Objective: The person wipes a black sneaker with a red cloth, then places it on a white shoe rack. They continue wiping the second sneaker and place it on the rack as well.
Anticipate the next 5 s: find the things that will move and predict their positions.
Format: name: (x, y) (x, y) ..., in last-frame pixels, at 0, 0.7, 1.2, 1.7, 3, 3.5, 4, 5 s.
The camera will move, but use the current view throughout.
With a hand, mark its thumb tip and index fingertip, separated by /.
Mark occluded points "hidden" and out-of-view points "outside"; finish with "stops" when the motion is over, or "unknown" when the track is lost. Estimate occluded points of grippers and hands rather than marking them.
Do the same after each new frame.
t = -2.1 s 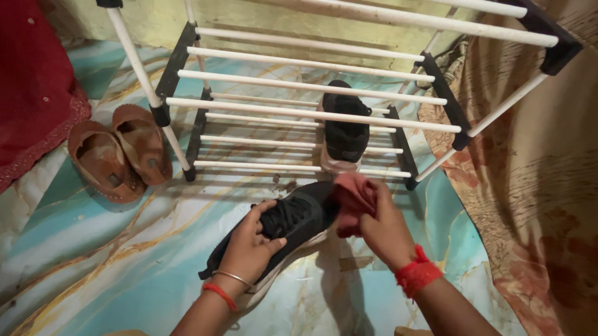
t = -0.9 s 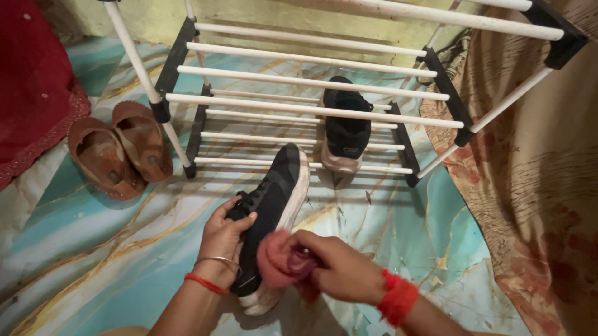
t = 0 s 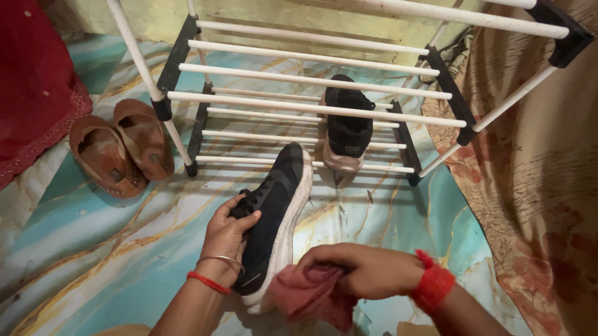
black sneaker with white sole: (271, 226) (277, 219) (279, 227) (280, 228) (285, 225) (288, 225) (289, 225) (282, 223)
red cloth: (310, 293) (380, 194) (367, 206) (364, 204) (338, 197) (351, 197) (358, 195) (349, 207)
left hand: (257, 214)/(248, 196) (300, 255)/(301, 218) (271, 216)/(262, 199) (282, 228)/(256, 203) (278, 229)/(280, 223) stops
right hand: (342, 288)/(304, 277) (394, 209)/(384, 177) (387, 217)/(372, 188) (379, 217)/(368, 186) (354, 215)/(353, 195) (366, 208)/(365, 187) (372, 206)/(368, 183) (369, 215)/(359, 190)

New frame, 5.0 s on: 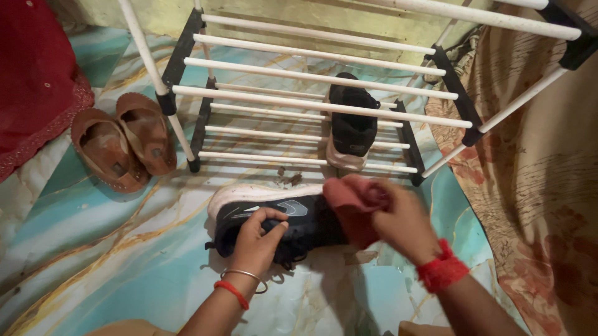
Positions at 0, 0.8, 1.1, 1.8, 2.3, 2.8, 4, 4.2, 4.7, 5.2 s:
red cloth: (353, 205) (346, 207) (309, 231) (351, 209) (374, 197) (377, 198) (383, 204) (351, 219) (345, 203) (334, 207)
right hand: (373, 213)/(363, 188) (357, 233)/(354, 210) (328, 247)/(317, 228) (367, 226)/(356, 205) (392, 209)/(379, 184) (399, 210)/(387, 192) (397, 212)/(388, 188) (371, 223)/(362, 209) (371, 217)/(351, 192) (360, 222)/(338, 199)

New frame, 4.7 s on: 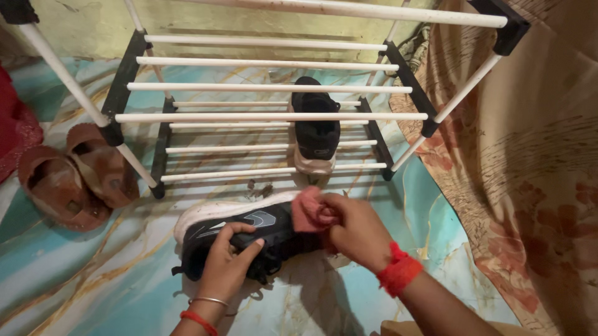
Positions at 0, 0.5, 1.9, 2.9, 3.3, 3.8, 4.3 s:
red cloth: (312, 213) (301, 218) (342, 191) (298, 212) (297, 212) (270, 248) (296, 221)
right hand: (339, 224)/(318, 201) (328, 230)/(305, 210) (342, 197)/(347, 179) (299, 242)/(304, 208) (293, 246)/(305, 208) (290, 262)/(286, 245) (306, 244)/(300, 215)

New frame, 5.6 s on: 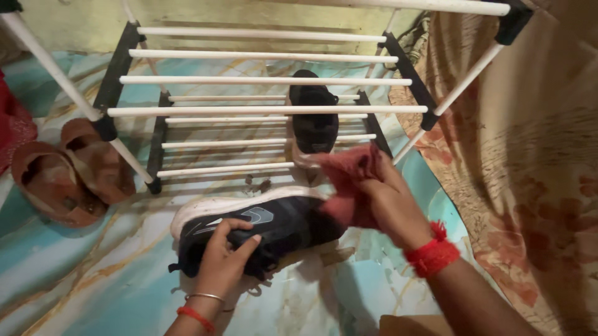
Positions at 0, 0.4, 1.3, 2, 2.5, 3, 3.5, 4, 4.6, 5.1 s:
black sneaker with white sole: (255, 230) (252, 229) (255, 221) (276, 219) (273, 229) (262, 239) (263, 247) (263, 247) (261, 248) (257, 242)
red cloth: (349, 182) (302, 218) (342, 233) (358, 210) (344, 209) (296, 234) (320, 227) (340, 229) (325, 232) (352, 199)
left hand: (258, 239)/(250, 227) (257, 239)/(249, 226) (267, 247)/(257, 215) (256, 243)/(241, 196) (258, 245)/(254, 202) (248, 233)/(244, 197) (255, 237)/(255, 208) (253, 235)/(256, 212) (273, 251)/(257, 212) (256, 249)/(238, 198)
right hand: (364, 184)/(354, 155) (316, 234)/(294, 212) (353, 218)/(337, 200) (372, 198)/(357, 178) (352, 201)/(337, 180) (310, 224)/(292, 205) (332, 215)/(312, 194) (340, 213)/(325, 200) (329, 221)/(303, 207) (357, 189)/(345, 170)

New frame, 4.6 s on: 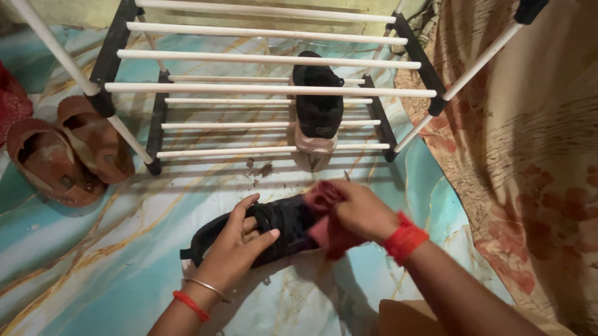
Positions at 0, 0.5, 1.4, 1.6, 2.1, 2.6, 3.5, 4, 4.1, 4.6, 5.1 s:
black sneaker with white sole: (263, 233) (259, 227) (224, 232) (225, 234) (226, 226) (218, 232) (222, 227) (224, 229) (223, 231) stops
red cloth: (330, 217) (358, 185) (355, 185) (356, 189) (335, 204) (347, 190) (318, 199) (323, 196) (333, 193) (325, 199) (288, 238)
left hand: (276, 236)/(260, 196) (259, 234)/(240, 181) (239, 234)/(253, 231) (269, 255)/(261, 243) (264, 241)/(259, 233) (261, 251)/(261, 235) (257, 223)/(254, 217) (259, 221)/(257, 212) (265, 224)/(261, 214) (261, 220)/(257, 210) (257, 219)/(253, 211)
right hand: (334, 207)/(308, 192) (364, 175)/(352, 155) (365, 176)/(351, 156) (360, 175)/(352, 162) (339, 191)/(326, 179) (353, 178)/(344, 167) (326, 189)/(319, 176) (335, 183)/(327, 170) (341, 179)/(334, 168) (338, 186)/(326, 181) (293, 225)/(285, 215)

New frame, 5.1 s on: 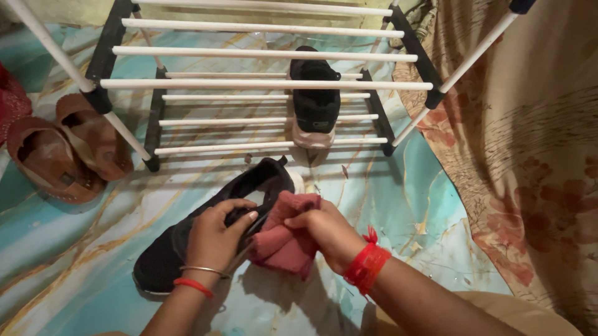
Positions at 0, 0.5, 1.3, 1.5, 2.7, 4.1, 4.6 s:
black sneaker with white sole: (217, 227) (219, 233) (220, 237) (218, 237) (274, 212) (252, 205) (251, 210)
red cloth: (285, 233) (342, 179) (349, 176) (348, 177) (333, 220) (297, 217) (309, 220)
left hand: (253, 215)/(250, 206) (262, 224)/(260, 214) (260, 219)/(247, 203) (251, 215)/(248, 209) (275, 245)/(285, 233) (241, 232)/(233, 217) (236, 240)/(233, 222)
right hand: (290, 220)/(282, 210) (347, 167)/(344, 153) (355, 162)/(351, 150) (354, 163)/(350, 152) (317, 204)/(311, 200) (301, 206)/(294, 188) (309, 212)/(298, 189)

